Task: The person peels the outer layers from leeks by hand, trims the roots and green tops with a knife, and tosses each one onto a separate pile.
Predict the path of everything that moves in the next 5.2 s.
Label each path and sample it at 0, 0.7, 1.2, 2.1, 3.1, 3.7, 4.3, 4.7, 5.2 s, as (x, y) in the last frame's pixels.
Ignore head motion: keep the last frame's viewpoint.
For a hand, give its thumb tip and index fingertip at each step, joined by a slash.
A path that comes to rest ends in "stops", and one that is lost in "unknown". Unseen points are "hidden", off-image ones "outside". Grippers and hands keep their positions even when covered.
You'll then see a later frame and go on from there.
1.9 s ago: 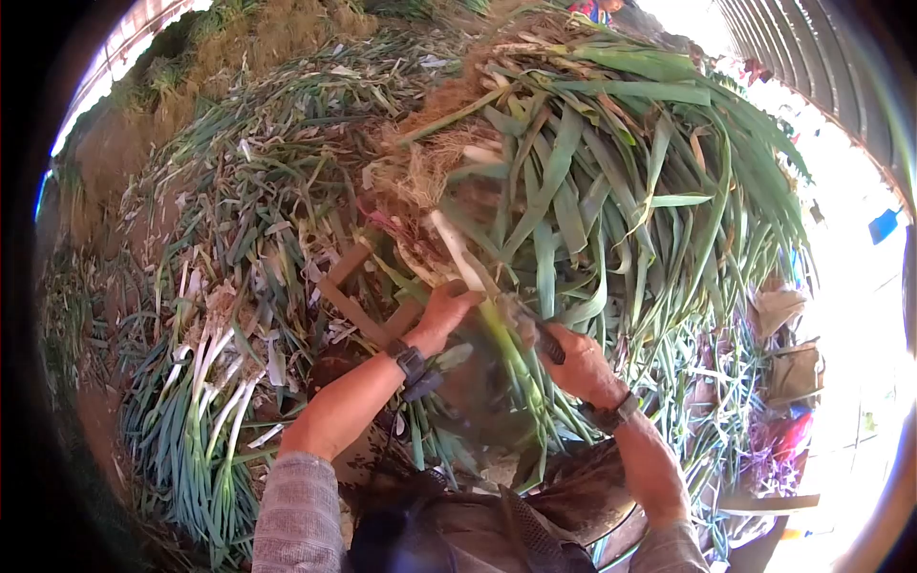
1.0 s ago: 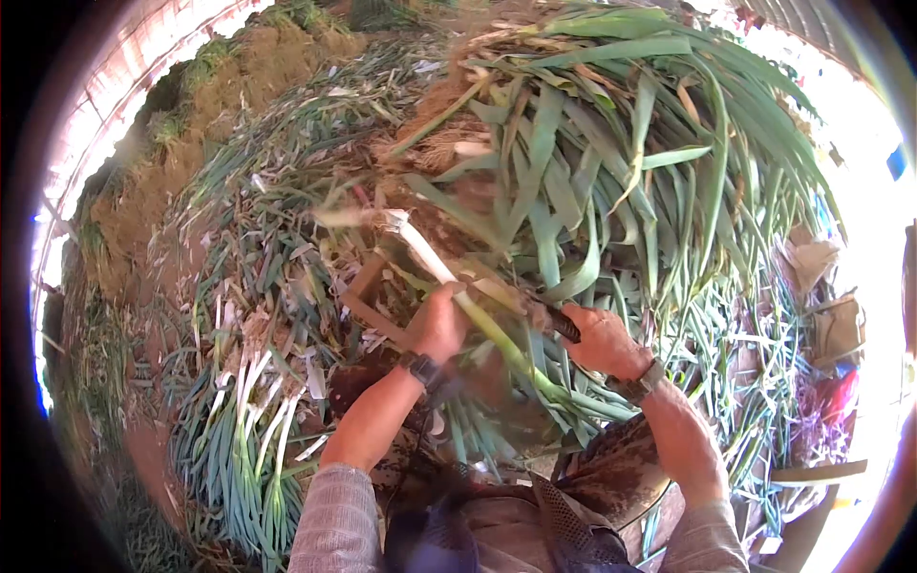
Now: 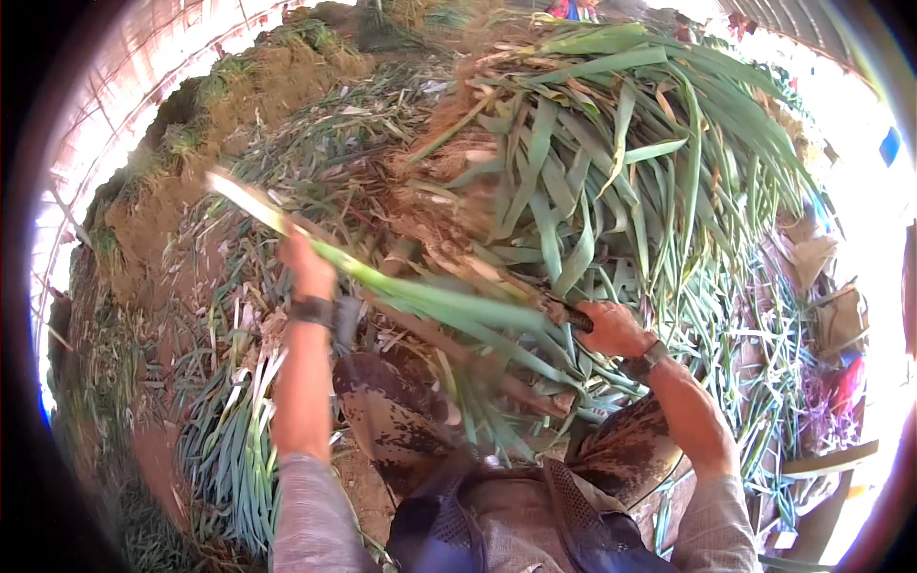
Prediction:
black-handled knife: (556, 311) (557, 302) (531, 304) (569, 335) (501, 290) (538, 314) (580, 340) (538, 347) (562, 325)
long leek with white stalk: (351, 266) (297, 332) (266, 376) stops
slim leek with curved stalk: hidden hidden (473, 291) (489, 305) (485, 301) (499, 308) (475, 310) (420, 313) (212, 267)
left hand: (286, 214)/(299, 220) (344, 249)/(352, 253) (431, 248)/(438, 253) (441, 270)/(449, 272) (436, 273)/(448, 279) (432, 269)/(427, 260) (432, 277)/(444, 279) (359, 262)/(388, 265) (137, 199)/(168, 194)
right hand: (582, 327)/(580, 309) (582, 318)/(581, 304) (560, 319)/(562, 304) (595, 345)/(594, 334) (516, 299)/(512, 282) (564, 326)/(554, 305) (604, 356)/(601, 338) (577, 356)/(569, 343) (596, 339)/(591, 324)

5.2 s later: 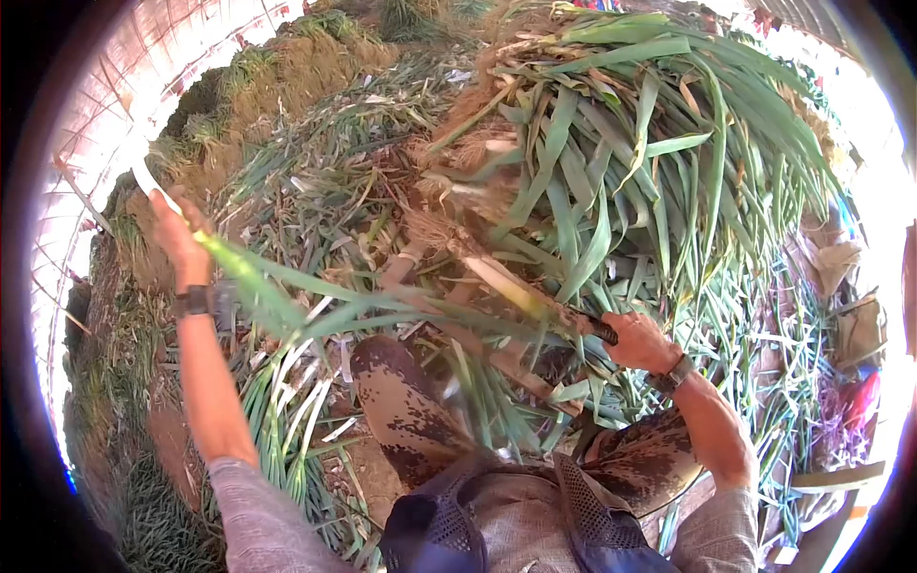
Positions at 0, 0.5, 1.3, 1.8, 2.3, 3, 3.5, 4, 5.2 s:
black-handled knife: (577, 321) (533, 288) (578, 304) (575, 324) (576, 330) (561, 308) (544, 300) (550, 310) (545, 304)
thick leek with bushy roots: (527, 299) (527, 299) (510, 283) (480, 270) (482, 291) (523, 308) (517, 303) (481, 294) (516, 332)
left hand: (152, 190)/(183, 185) (400, 263)/(404, 272) (478, 255)/(478, 267) (434, 228)/(425, 237) (437, 247)/(437, 255) (485, 289)/(472, 301) (475, 265)/(483, 275) (419, 237)/(443, 242) (460, 258)/(477, 271)
right hand: (612, 337)/(608, 321) (557, 298)/(555, 289) (599, 321)/(597, 300) (604, 336)/(596, 318) (611, 336)/(602, 322) (588, 320)/(586, 303) (570, 312)/(566, 292) (577, 319)/(573, 299) (567, 318)/(564, 295)

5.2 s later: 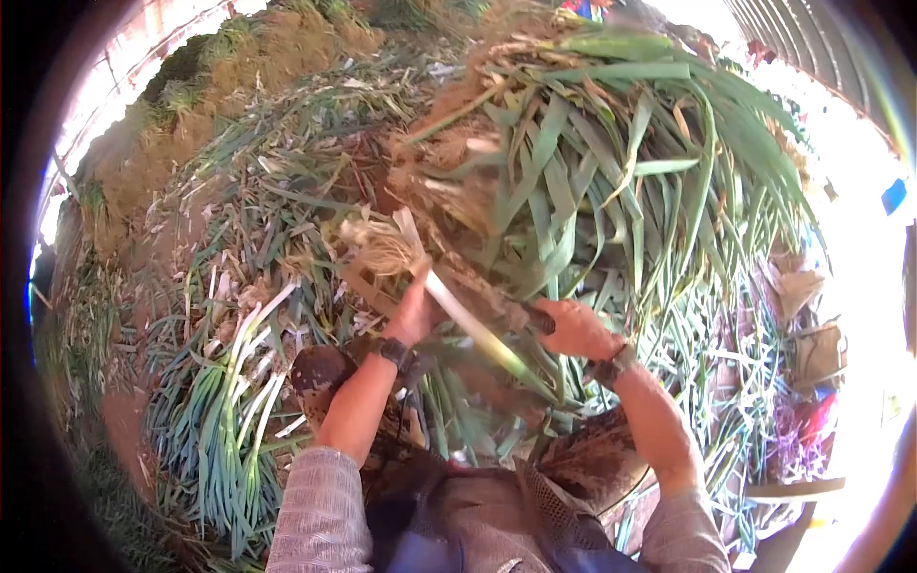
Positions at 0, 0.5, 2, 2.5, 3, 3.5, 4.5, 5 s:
black-handled knife: (516, 312) (521, 340) (520, 343) (513, 332) (489, 335) (486, 335) (497, 343) (540, 334)
thick leek with bushy roots: (487, 341) (457, 331) (338, 258) (302, 250) (310, 258) (322, 261) (302, 214) hidden
left hand: (431, 258)/(447, 273) (366, 231)/(374, 232) (230, 201)/(270, 196) (186, 231)/(216, 205) (209, 223)/(239, 221) (234, 218)/(257, 222) (230, 158)/(251, 154) (447, 265)/(449, 276)
right hand: (537, 328)/(536, 305) (552, 351)/(543, 334) (549, 366)/(545, 341) (542, 353)/(539, 328) (534, 355)/(522, 321) (528, 354)/(516, 321) (533, 362)/(524, 333) (562, 351)/(561, 333)

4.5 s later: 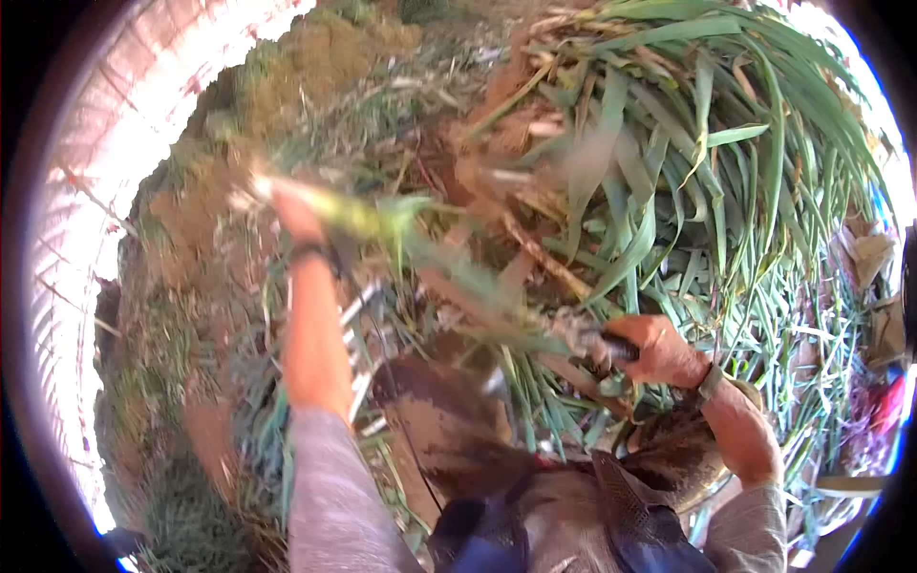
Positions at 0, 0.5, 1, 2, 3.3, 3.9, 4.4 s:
black-handled knife: (582, 340) (625, 325) (652, 339) (660, 360) (622, 332) (615, 333) (600, 328)
leek with brown-skinned stalk: (576, 285) (576, 285) (574, 285) (589, 296) (531, 289) (548, 303) (547, 300)
left hand: (285, 180)/(306, 172) (526, 258)/(530, 268) (559, 295)/(562, 289) (583, 292)/(581, 296) (515, 274)/(524, 274) (537, 285)/(540, 285) (527, 290)/(535, 290)
right hand: (619, 358)/(609, 327) (648, 342)/(646, 323) (677, 357)/(674, 340) (692, 368)/(688, 359) (648, 346)/(650, 332) (641, 350)/(639, 330) (627, 344)/(625, 323)

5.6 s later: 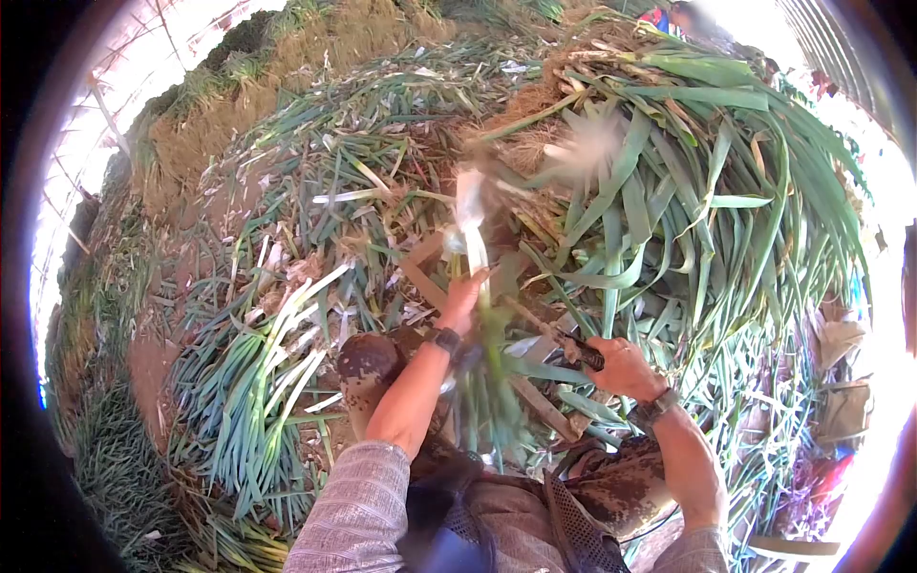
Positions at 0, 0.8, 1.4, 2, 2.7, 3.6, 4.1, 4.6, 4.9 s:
black-handled knife: (566, 345) (568, 337) (571, 315) (553, 312) (529, 289) (530, 309) (549, 295) stops
leek with brown-skinned stalk: (483, 294) (484, 305) (512, 326) (487, 326) (478, 309) (469, 320) (485, 328) stops
left hand: (488, 268)/(491, 271) (485, 262)/(480, 265) (511, 273)/(512, 270) (489, 251)/(490, 259) (449, 239)/(465, 245) (443, 243)/(469, 265) (461, 247)/(478, 261) (456, 240)/(485, 261) (468, 244)/(482, 251)
right hand: (589, 365)/(589, 342) (592, 363)/(596, 335) (588, 342)/(592, 320) (576, 338)/(580, 312) (550, 314)/(552, 287) (562, 332)/(558, 302) (576, 325)/(577, 299) stops

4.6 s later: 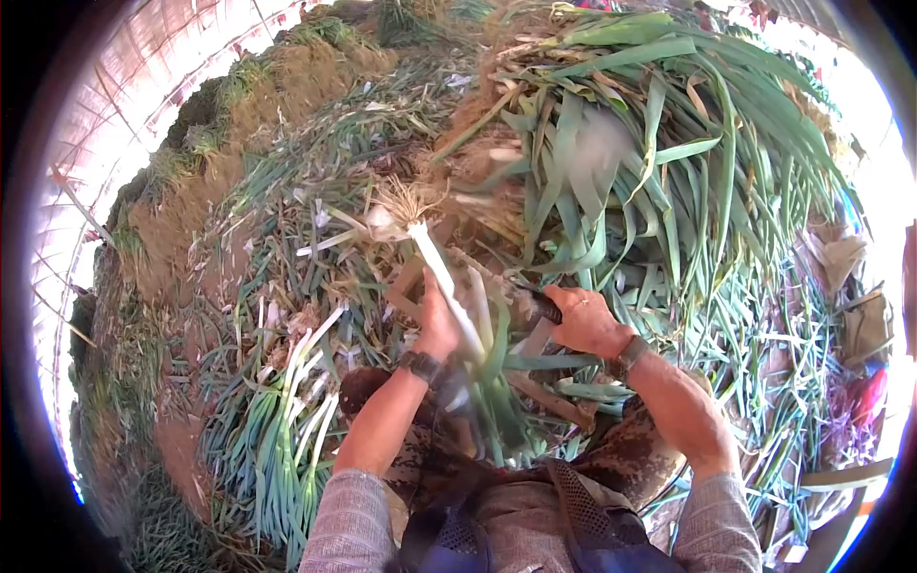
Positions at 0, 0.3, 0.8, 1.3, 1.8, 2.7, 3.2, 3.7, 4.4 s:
black-handled knife: (521, 295) (519, 295) (533, 357) (572, 311) (722, 180) (718, 276) (671, 314) (611, 276) (601, 325)
leek with brown-skinned stalk: (471, 338) (478, 336) (393, 297) (307, 249) hidden hidden hidden hidden hidden
bunch of unpeeled leeks: hidden hidden hidden (548, 149) (548, 149) (569, 167) (531, 258) (514, 265) (515, 317)
left hand: (424, 262)/(456, 274) (436, 262)/(452, 265) (346, 207)/(348, 207) (279, 224)/(270, 220) (513, 121)/(510, 133) (560, 200)/(554, 191) (551, 366)/(541, 342) (498, 205)/(489, 204) (535, 299)/(534, 291)
right hand: (553, 317)/(549, 291) (551, 319)/(546, 291) (569, 364)/(556, 348) (598, 335)/(593, 309) (720, 219)/(727, 207) (730, 312)/(734, 296) (684, 348)/(687, 323) (637, 304)/(642, 283) (626, 344)/(628, 328)

